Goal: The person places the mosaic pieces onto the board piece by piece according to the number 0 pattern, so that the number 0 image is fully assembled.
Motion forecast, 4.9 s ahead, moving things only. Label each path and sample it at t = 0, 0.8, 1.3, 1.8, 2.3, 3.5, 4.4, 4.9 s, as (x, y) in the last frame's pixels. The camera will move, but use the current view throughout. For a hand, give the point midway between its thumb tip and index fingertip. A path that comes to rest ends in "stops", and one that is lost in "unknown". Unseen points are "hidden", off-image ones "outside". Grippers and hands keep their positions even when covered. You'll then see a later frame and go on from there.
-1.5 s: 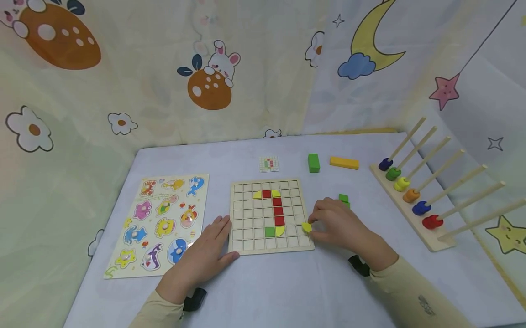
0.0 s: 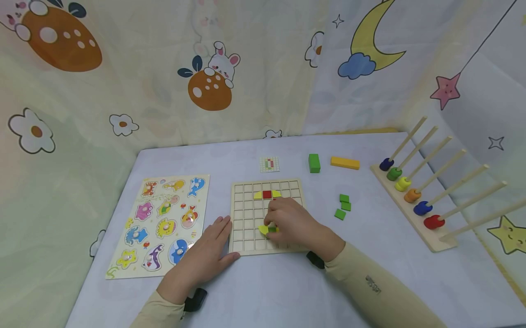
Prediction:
right hand: (269, 232) (265, 237) (265, 236) (264, 236) (264, 236) (320, 203) (352, 206) (352, 209)

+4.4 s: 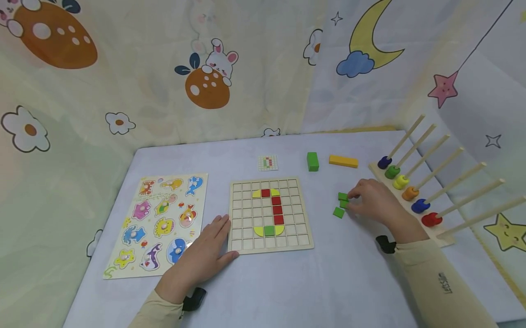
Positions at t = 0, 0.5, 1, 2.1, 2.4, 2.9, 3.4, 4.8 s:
green square mosaic piece: (344, 204) (344, 204) (344, 205) (335, 203) (325, 199) (302, 199) (279, 201) (258, 203)
right hand: (351, 205) (351, 207) (351, 208) (342, 206) (332, 203) (308, 203) (285, 204) (266, 205)

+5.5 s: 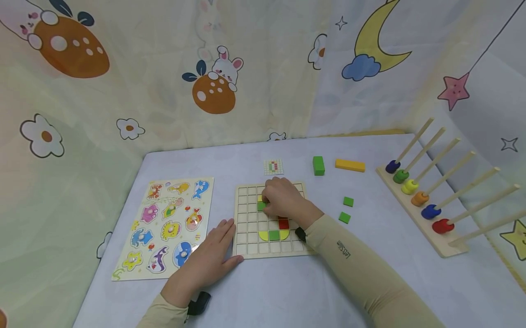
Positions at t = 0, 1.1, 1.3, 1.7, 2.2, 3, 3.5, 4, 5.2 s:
green square mosaic piece: (348, 201) (348, 201) (348, 201) (348, 201) (348, 201) (348, 201) (348, 201) (348, 202) (335, 197)
right hand: (268, 208) (277, 198) (288, 194) (313, 188) (337, 184) (353, 196) (353, 203) (353, 205) (340, 200)

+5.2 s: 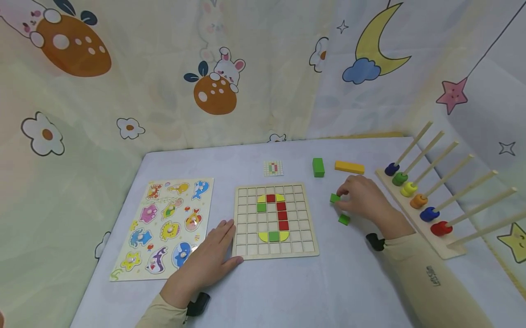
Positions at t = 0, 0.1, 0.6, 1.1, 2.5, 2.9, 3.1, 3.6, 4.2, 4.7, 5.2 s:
green square mosaic piece: (335, 199) (333, 198) (310, 197) (284, 201) (261, 216) stops
right hand: (340, 201) (338, 201) (314, 200) (289, 205) (266, 220) (267, 219) (266, 219) (267, 220) (287, 206) (316, 198) (336, 201)

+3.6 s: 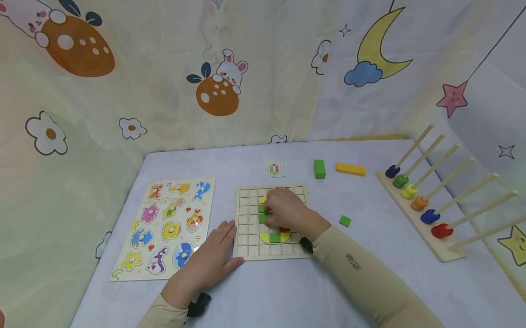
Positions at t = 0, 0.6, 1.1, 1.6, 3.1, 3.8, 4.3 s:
green square mosaic piece: (345, 220) (345, 220) (345, 220) (345, 220) (345, 221) (332, 217) (314, 214)
right hand: (268, 221) (288, 207) (317, 200) (337, 202) (349, 225) (336, 221) (318, 218)

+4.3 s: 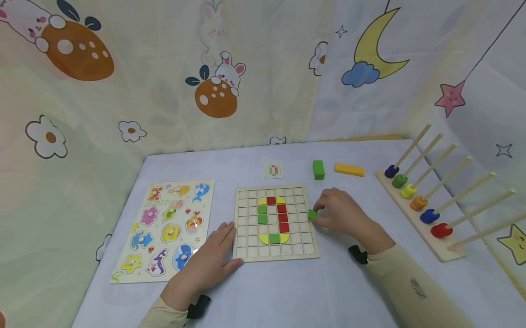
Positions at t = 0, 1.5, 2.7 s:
green square mosaic piece: (313, 214) (266, 222) hidden
right hand: (317, 218) (269, 228) unknown

